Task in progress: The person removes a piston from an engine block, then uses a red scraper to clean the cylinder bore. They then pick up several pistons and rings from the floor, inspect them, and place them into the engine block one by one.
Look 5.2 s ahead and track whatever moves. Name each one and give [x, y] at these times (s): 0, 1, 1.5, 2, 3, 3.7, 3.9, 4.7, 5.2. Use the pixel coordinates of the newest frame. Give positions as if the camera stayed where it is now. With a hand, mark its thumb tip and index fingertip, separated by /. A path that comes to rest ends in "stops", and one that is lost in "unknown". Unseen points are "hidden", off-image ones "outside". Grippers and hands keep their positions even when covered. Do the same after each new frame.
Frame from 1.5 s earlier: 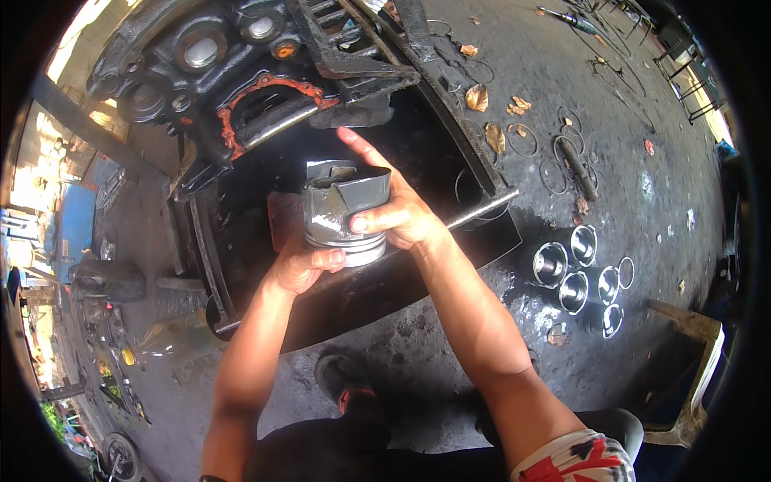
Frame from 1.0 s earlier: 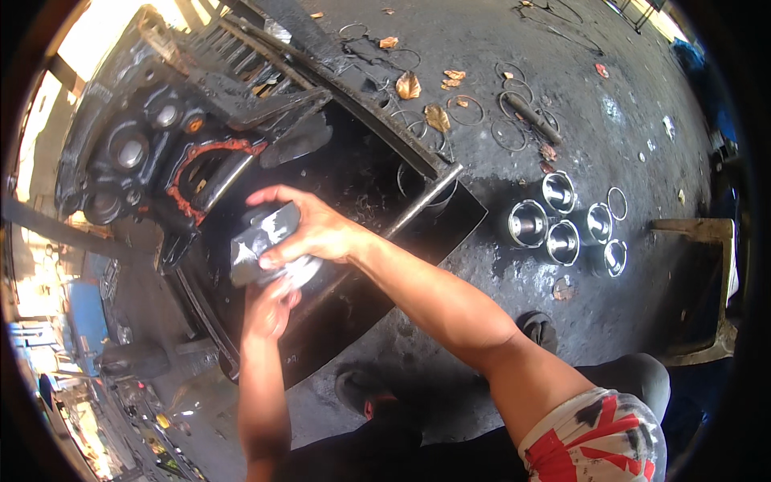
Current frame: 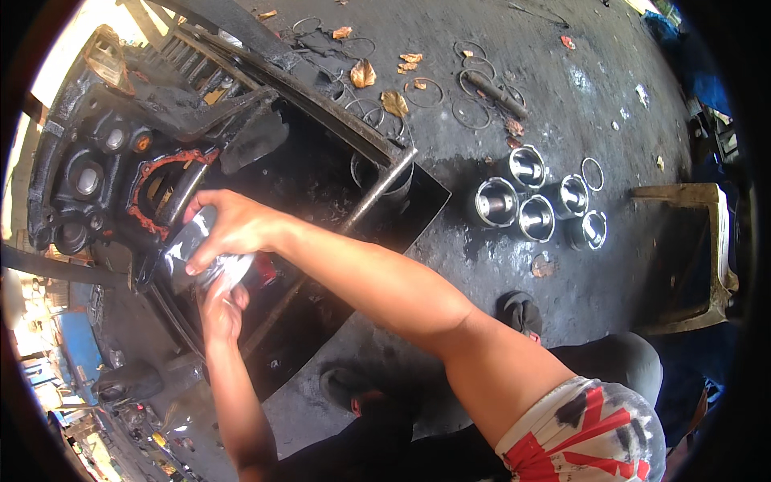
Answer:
silver piston: [217, 257] [235, 279] [238, 251] [217, 266] [233, 268] [229, 241] [226, 261] [219, 276] [243, 263]
dark gray sandpaper strip: [190, 247] [200, 262] [214, 233] [195, 253] [212, 252] [201, 217] [200, 226] [194, 256] [215, 236]
left hand: [221, 279]/[223, 267] [234, 294]/[239, 265] [233, 277]/[244, 253] [239, 285]/[230, 264] [232, 286]/[236, 265] [228, 283]/[230, 256] [218, 296]/[215, 258] [213, 308]/[220, 268] [241, 291]/[242, 255]
right hand: [201, 275]/[194, 223] [207, 289]/[192, 252] [216, 254]/[216, 186] [209, 285]/[207, 184] [215, 279]/[191, 227] [210, 237]/[216, 209] [199, 257]/[195, 229] [201, 289]/[182, 241] [210, 252]/[212, 219]

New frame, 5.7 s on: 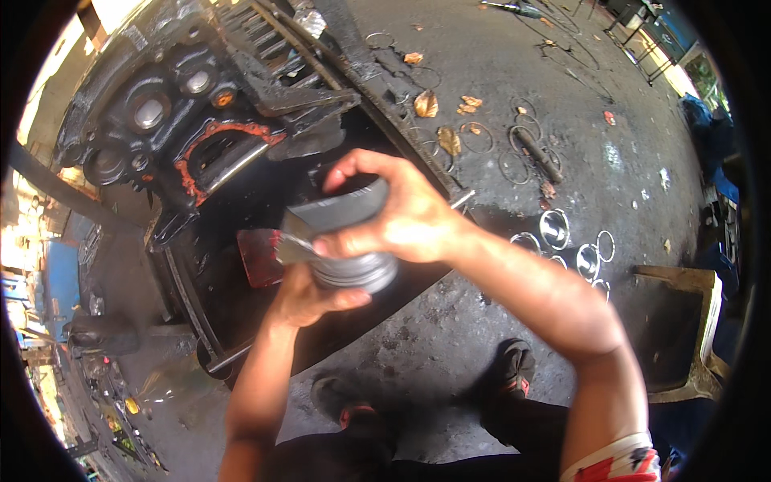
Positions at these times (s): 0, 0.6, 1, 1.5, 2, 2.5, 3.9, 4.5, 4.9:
silver piston: [351, 251] [566, 322] [560, 309] [571, 313] stops
dark gray sandpaper strip: [328, 218] [564, 320] [559, 310] [604, 296] [498, 255] [318, 216] [332, 202] [347, 173] [348, 184]
left hand: [361, 298]/[342, 220] [308, 268]/[296, 230] [339, 255]/[333, 215] [342, 257]/[336, 221] [453, 240]/[444, 217] [262, 236]/[255, 227] [326, 212]/[311, 202] [365, 185]/[359, 173] [329, 223]/[324, 221]
right hand: [324, 251]/[336, 193] [554, 333]/[572, 314] [542, 323]/[563, 308] [599, 316]/[609, 275] [549, 284]/[479, 191] [336, 165]/[338, 172] [340, 189]/[332, 188] [362, 167]/[360, 168] [371, 142]/[363, 139]

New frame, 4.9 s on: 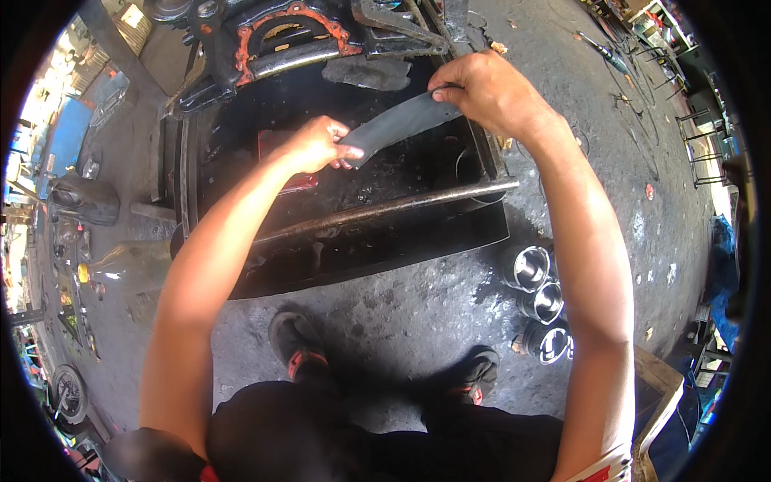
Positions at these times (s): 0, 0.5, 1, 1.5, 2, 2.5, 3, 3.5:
dark gray sandpaper strip: [400, 124] [361, 193] hidden hidden hidden hidden hidden hidden
left hand: [362, 156]/[357, 153] [311, 206]/[305, 188] [353, 177]/[363, 142] [529, 246]/[543, 216] [521, 246]/[526, 235] [532, 253]/[523, 252] [546, 267]/[534, 262] [536, 241]/[537, 233]
right hand: [444, 92]/[437, 87] [454, 118]/[450, 98] [612, 314]/[619, 300] [547, 339]/[573, 315] [549, 335]/[562, 319] stops

